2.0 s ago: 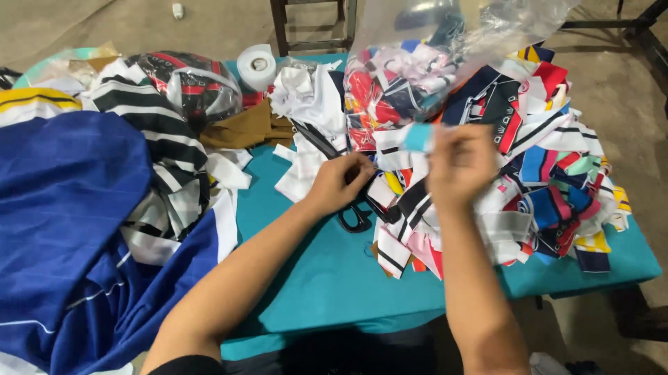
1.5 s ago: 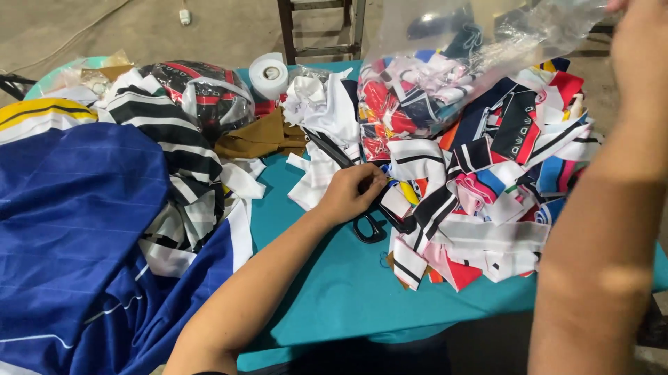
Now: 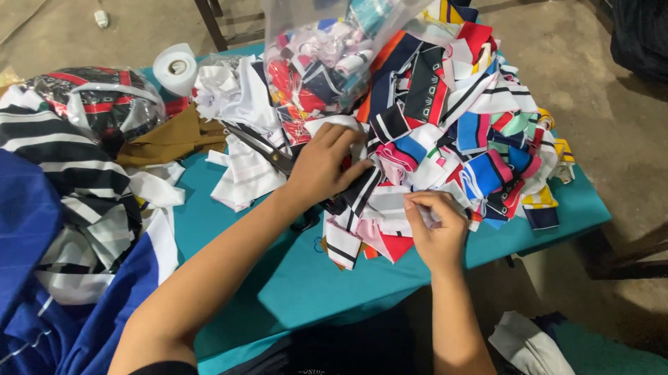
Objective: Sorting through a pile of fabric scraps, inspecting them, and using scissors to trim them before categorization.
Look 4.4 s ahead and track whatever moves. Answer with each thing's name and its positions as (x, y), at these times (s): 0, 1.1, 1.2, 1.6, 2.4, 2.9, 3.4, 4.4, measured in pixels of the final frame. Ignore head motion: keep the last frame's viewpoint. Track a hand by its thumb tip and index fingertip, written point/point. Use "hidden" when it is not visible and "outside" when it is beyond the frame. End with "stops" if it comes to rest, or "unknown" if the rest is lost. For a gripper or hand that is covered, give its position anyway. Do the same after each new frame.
black and white striped fabric strip: (388, 204) (367, 215) (367, 217) (289, 180) (230, 232) (172, 246) (165, 249) (190, 236)
pink and blue folded fabric scrap: (400, 158) (381, 195) (374, 194) (386, 192) (382, 163) stops
left hand: (372, 161)/(362, 144) (368, 204)/(379, 185) (377, 200)/(385, 182) (230, 139)/(235, 141) (229, 199)/(236, 197) (189, 175)/(196, 178) (202, 183)/(213, 187) (192, 186)/(197, 180)
right hand: (405, 200)/(407, 202) (379, 211)/(398, 179) (379, 215)/(384, 192) (400, 199)/(395, 192) (284, 197)/(265, 178) (226, 246)/(228, 244) (258, 167)/(241, 165) (246, 207)/(244, 202)

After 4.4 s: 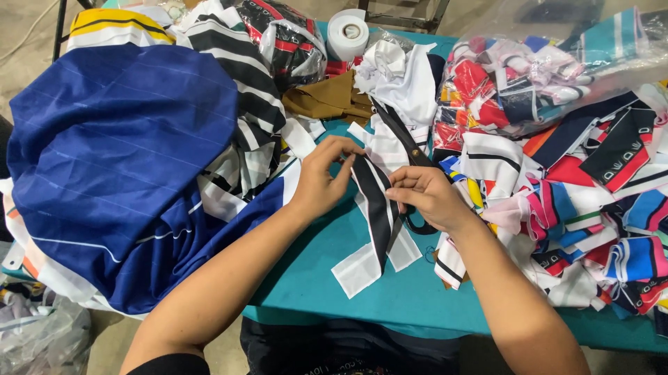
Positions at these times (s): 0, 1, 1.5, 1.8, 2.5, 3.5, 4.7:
black and white striped fabric strip: (376, 208) (384, 203) (386, 199) (385, 201) (385, 204) stops
left hand: (351, 154)/(363, 152) (369, 179)/(375, 174) (373, 183)/(374, 179) (375, 183)/(376, 180) (379, 187)/(379, 187) (373, 187)/(376, 187) (370, 190)/(377, 186)
right hand: (389, 193)/(387, 187) (395, 175)/(384, 180) (391, 188)/(375, 175) (385, 199)/(373, 185) (380, 204)/(378, 203) (376, 206)/(382, 207) (375, 210)/(385, 207)

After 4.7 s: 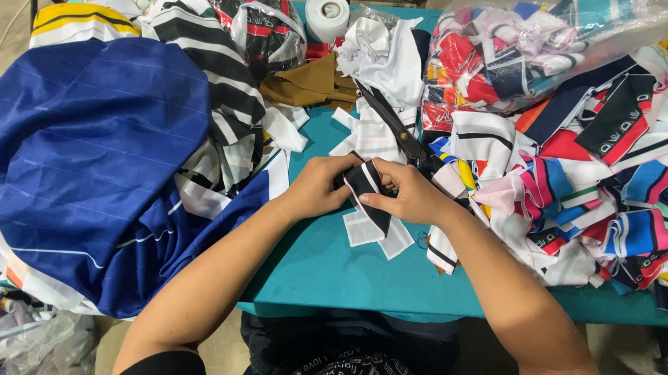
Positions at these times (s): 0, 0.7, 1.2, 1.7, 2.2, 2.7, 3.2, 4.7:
right hand: (362, 199)/(372, 196) (360, 201)/(374, 194) (366, 179)/(366, 176) (372, 175)/(365, 180) (370, 179)/(358, 175) (366, 185)/(353, 177) (365, 191)/(356, 180) (362, 194)/(360, 187)

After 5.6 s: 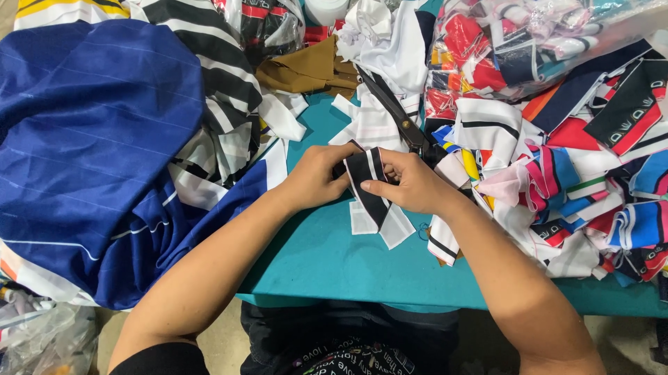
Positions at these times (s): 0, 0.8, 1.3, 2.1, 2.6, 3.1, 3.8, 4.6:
black and white striped fabric strip: (368, 186) (368, 187) (374, 186) (383, 173) (375, 175) (368, 172) (364, 169) (365, 175)
left hand: (358, 166)/(366, 161) (356, 167)/(365, 161) (357, 169)/(365, 165) (358, 168)/(354, 161) (353, 155)/(361, 171) (352, 151)/(353, 155) (351, 152)/(357, 135) (353, 157)/(353, 149)
right hand: (361, 184)/(360, 177) (364, 185)/(364, 179) (366, 182)/(363, 173) (379, 159)/(375, 165) (367, 177)/(366, 185) (359, 164)/(362, 141) (355, 170)/(358, 163) (357, 181)/(376, 185)

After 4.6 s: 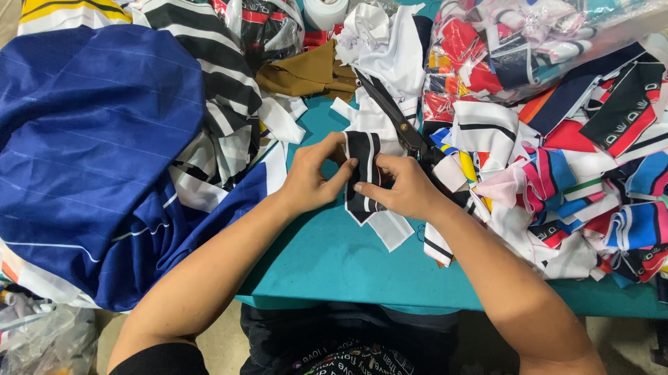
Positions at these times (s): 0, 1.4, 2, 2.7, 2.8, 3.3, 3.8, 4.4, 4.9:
black and white striped fabric strip: (363, 177) (365, 179) (362, 173) (374, 193) (373, 192) (374, 185) (370, 178) (367, 183) (367, 184)
left hand: (352, 160)/(352, 152) (349, 154)/(353, 155) (327, 136)/(327, 132) (366, 167)/(368, 158) (363, 162)/(366, 161) (371, 169)/(376, 154) (356, 156)/(359, 152) (354, 163)/(359, 161) (358, 163)/(360, 161)
right hand: (356, 183)/(374, 187) (360, 183)/(361, 181) (362, 173)/(361, 166) (366, 176)/(366, 179) (362, 172)/(363, 175) (359, 166)/(361, 175) (366, 170)/(361, 171) (362, 173)/(354, 164) (363, 176)/(354, 165)

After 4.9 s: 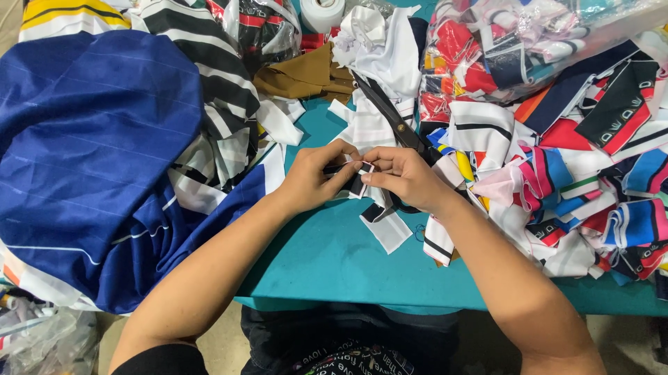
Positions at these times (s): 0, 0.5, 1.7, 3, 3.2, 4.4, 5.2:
left hand: (355, 163)/(357, 161) (355, 165)/(355, 163) (356, 165)/(355, 164) (363, 161)/(358, 157) (353, 154)/(351, 152) (356, 159)/(348, 166) (372, 175)/(366, 172)
right hand: (361, 176)/(352, 165) (359, 186)/(351, 176) (361, 188)/(353, 179) (368, 165)/(362, 165) (367, 168)/(362, 162) (365, 183)/(361, 164) (368, 175)/(366, 169)

